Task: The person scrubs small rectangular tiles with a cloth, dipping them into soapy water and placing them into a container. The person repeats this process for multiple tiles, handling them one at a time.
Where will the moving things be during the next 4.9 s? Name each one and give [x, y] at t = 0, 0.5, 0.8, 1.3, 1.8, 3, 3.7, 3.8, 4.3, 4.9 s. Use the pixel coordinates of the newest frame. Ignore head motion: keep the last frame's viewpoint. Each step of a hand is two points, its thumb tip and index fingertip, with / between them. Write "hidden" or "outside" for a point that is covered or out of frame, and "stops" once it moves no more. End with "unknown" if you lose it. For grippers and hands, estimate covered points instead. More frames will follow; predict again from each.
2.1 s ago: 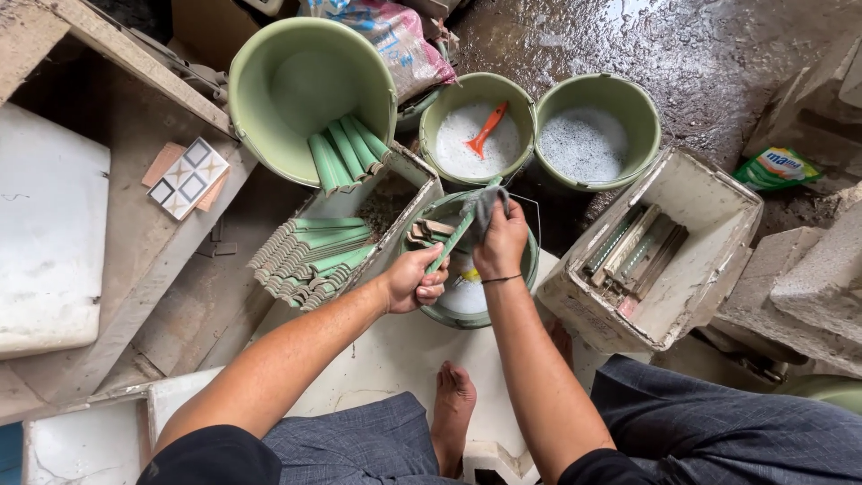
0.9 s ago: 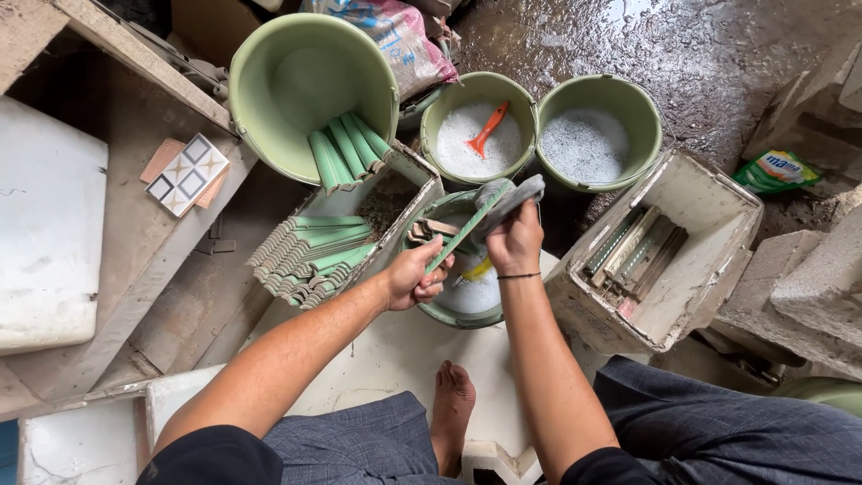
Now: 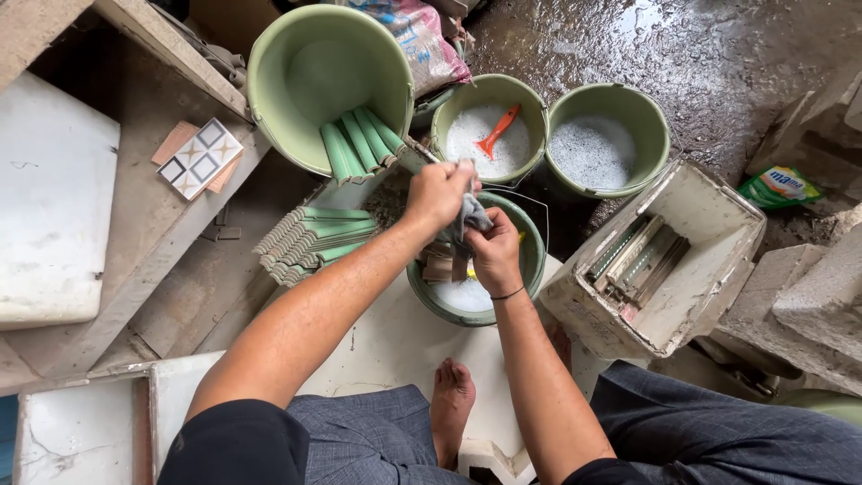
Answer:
green tile strip with tan back: [462, 218] [422, 130] [423, 125] [498, 151] [576, 123] stops
gray cloth: [470, 220] [454, 244] [478, 260] stops
dirty white bin of patterned tile strips: [656, 261] [656, 261] [656, 261] [656, 261] [656, 261] [660, 256] [730, 198] [742, 170] [761, 70] [779, 55]
left hand: [479, 162]/[477, 185] [392, 67]/[411, 74] [392, 57]/[405, 59] [500, 100]/[509, 92] [564, 130]/[551, 87] [600, 251]/[585, 252] [631, 196]/[618, 199] [639, 174]/[622, 176] [656, 83]/[671, 89] [648, 196]/[639, 187]
right hand: [461, 229]/[477, 223] [460, 257]/[463, 250] [501, 225]/[485, 214] [567, 125]/[560, 117] [578, 124]/[579, 121] [650, 321]/[656, 330] [717, 278]/[722, 287] [738, 250]/[748, 258] [762, 161]/[815, 166] [828, 98]/[856, 79]

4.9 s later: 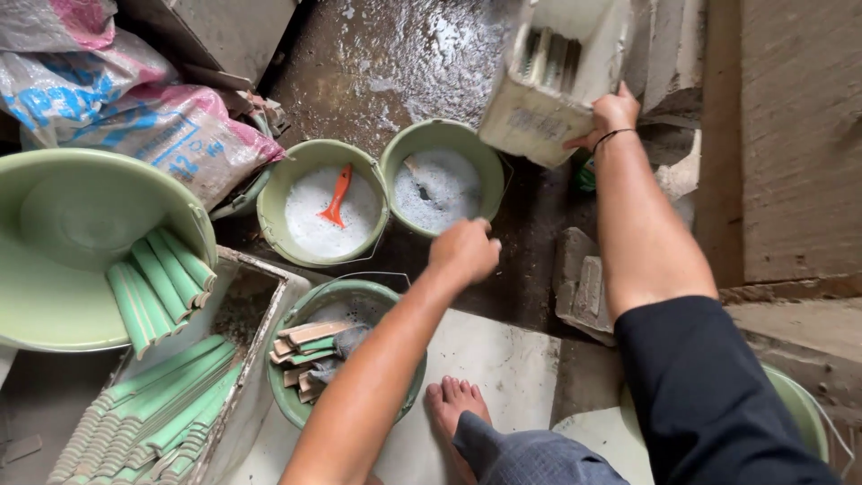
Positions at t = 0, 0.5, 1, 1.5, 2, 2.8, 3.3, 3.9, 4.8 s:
gray cloth: [350, 345] [350, 345] [350, 345] [350, 345] [350, 345] [350, 345] [350, 345] [350, 345] [343, 379]
dirty white bin of patterned tile strips: [559, 70] [551, 98] [556, 119] stops
green bucket of soapy water: [442, 178] [442, 178] [442, 178] [457, 204] [489, 253] stops
left hand: [495, 242]/[486, 229] [506, 304]/[498, 290] [501, 333]/[499, 314] [420, 316]/[418, 296] [333, 354]/[326, 345] [335, 382]/[339, 353] [319, 364]/[325, 352] [296, 344]/[296, 341] [294, 334]/[297, 320]
right hand: [608, 102]/[622, 79] [581, 134]/[605, 107] [514, 182]/[514, 188] [502, 237]/[504, 237] [538, 290]/[540, 288] [398, 331]/[395, 339] [380, 343]/[382, 341] [344, 340]/[333, 328] [364, 377]/[361, 372]

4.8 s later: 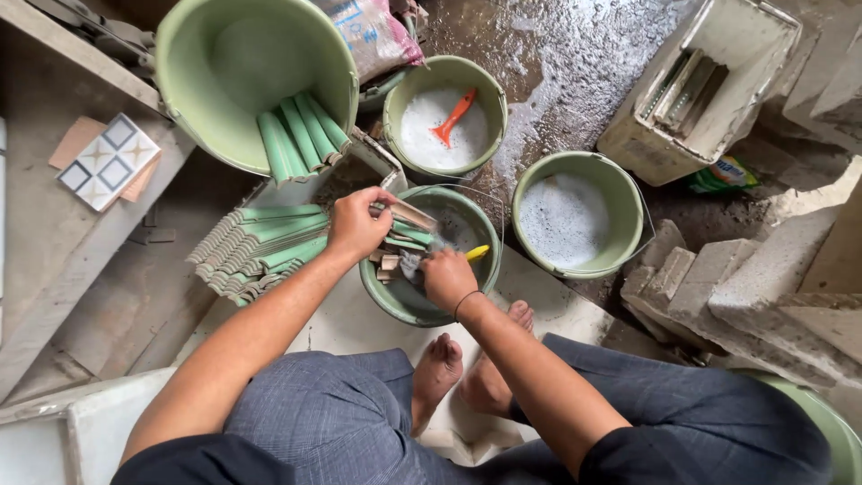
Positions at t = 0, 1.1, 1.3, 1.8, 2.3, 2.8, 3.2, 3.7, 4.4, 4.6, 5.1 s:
gray cloth: [415, 267] [429, 242] [424, 242] [421, 257] [436, 243] [443, 244] [431, 239] [432, 240] [432, 235] [424, 235] [420, 234]
green tile strip with tan back: [408, 213] [410, 214] [407, 213] [406, 222] [408, 245] [415, 250] [418, 263] [415, 261] [417, 263] [416, 256] [411, 252]
left hand: [388, 212]/[396, 201] [408, 197]/[412, 184] [406, 197]/[411, 184] [392, 193]/[401, 178] [386, 249]/[399, 221] [400, 270]/[405, 271] [410, 275]/[414, 284] [405, 277]/[407, 287] [407, 279]/[406, 293] [402, 277]/[393, 283] [401, 270]/[394, 271]
right hand: [427, 277]/[425, 272] [425, 240]/[424, 229] [420, 237]/[418, 226] [441, 243]/[441, 239] [446, 230]/[444, 236] [464, 234]/[453, 238] [445, 230]/[456, 236] [439, 234]/[445, 243] [445, 225]/[452, 232] [446, 217]/[440, 227] [434, 221]/[438, 227]

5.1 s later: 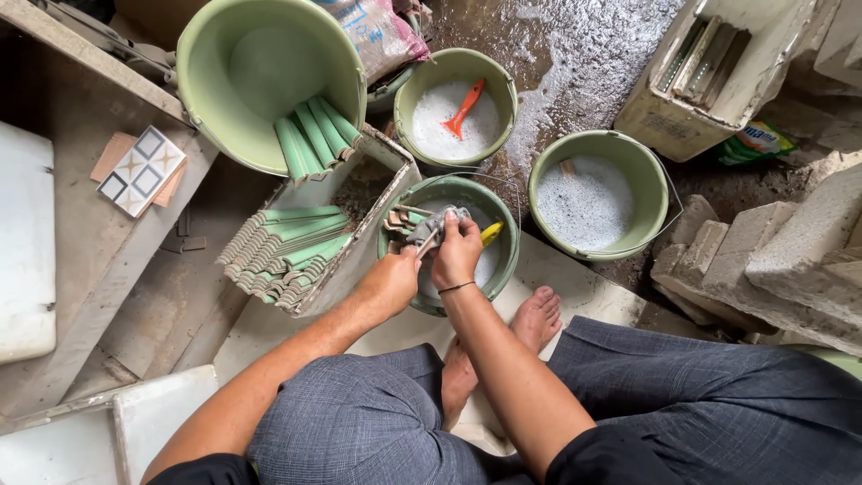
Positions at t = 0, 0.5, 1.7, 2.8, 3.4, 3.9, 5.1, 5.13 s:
gray cloth: [436, 228] [431, 239] [454, 221] [451, 215] [423, 241] [453, 215] [441, 232] [442, 234]
green tile strip with tan back: [427, 244] [434, 231] [428, 242] [426, 243] [429, 231] [427, 245] [438, 221] [438, 221]
left hand: [417, 262]/[411, 264] [420, 259]/[413, 262] [419, 261]/[420, 278] [417, 262]/[420, 279] [418, 260]/[420, 278] [416, 266]/[418, 282] [424, 257]/[413, 234] [424, 257]/[413, 235]
right hand: [449, 213]/[453, 219] [433, 233]/[439, 232] [449, 214]/[456, 221] [446, 209]/[455, 215] [427, 229]/[437, 234] [452, 211]/[460, 217] [439, 219]/[450, 222] [436, 221]/[447, 225]

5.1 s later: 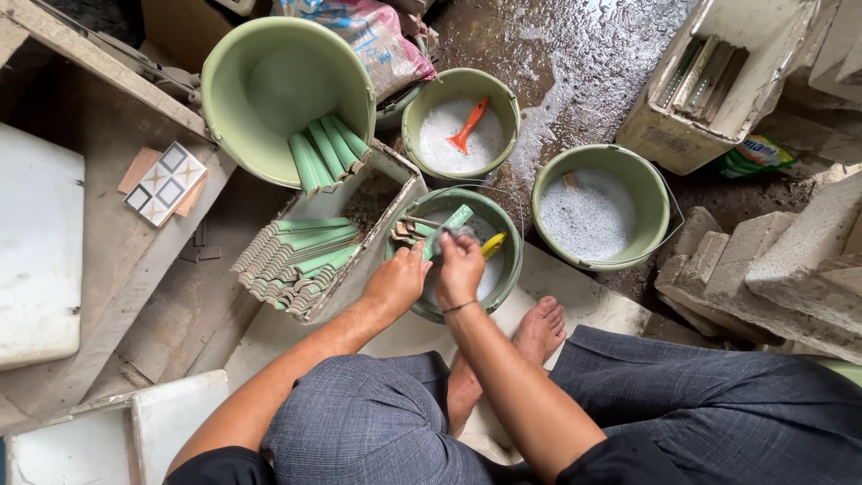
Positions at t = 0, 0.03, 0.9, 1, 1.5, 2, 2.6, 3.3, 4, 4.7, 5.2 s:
gray cloth: [446, 241] [447, 243] [439, 252] [438, 243] [449, 237] [457, 239] [460, 237] [457, 243] [469, 226] [431, 252] [453, 233]
green tile strip with tan back: [443, 230] [443, 230] [435, 221] [437, 216] [437, 238] [441, 228] [448, 243] [445, 248] [445, 252] [445, 237] [441, 248]
left hand: [430, 265]/[418, 243] [429, 265]/[418, 244] [422, 255]/[419, 223] [421, 259]/[423, 224] [454, 214]/[449, 194] [432, 258]/[441, 260] [427, 275]/[423, 283] [428, 275]/[421, 287] [432, 279]/[422, 289] [430, 273]/[419, 281] [425, 279]/[415, 286]
right hand: [444, 229]/[455, 232] [442, 231]/[452, 235] [433, 244]/[436, 250] [438, 235]/[445, 233] [448, 232]/[456, 220] [465, 240]/[467, 235] [455, 232]/[465, 231] [457, 241]/[465, 242] [476, 219]/[483, 222] [447, 241]/[455, 241] [466, 224]/[472, 228]

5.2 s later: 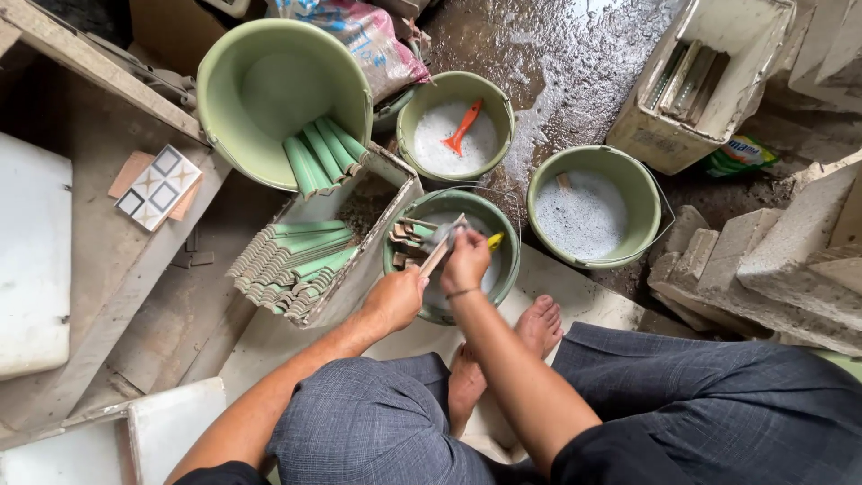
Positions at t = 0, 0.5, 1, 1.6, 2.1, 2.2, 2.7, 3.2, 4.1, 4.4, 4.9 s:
gray cloth: [450, 234] [443, 232] [450, 225] [471, 228] [455, 234] [443, 246] [443, 253] [441, 241] [459, 223] [448, 232] [461, 225]
right hand: [463, 225]/[468, 229] [454, 220]/[459, 224] [457, 220]/[463, 226] [479, 221]/[481, 227] [450, 231]/[456, 236] [434, 246]/[442, 250] [432, 258]/[439, 260] [436, 241]/[442, 243] [456, 216]/[462, 220] [452, 226]/[458, 229] [467, 216]/[472, 222]

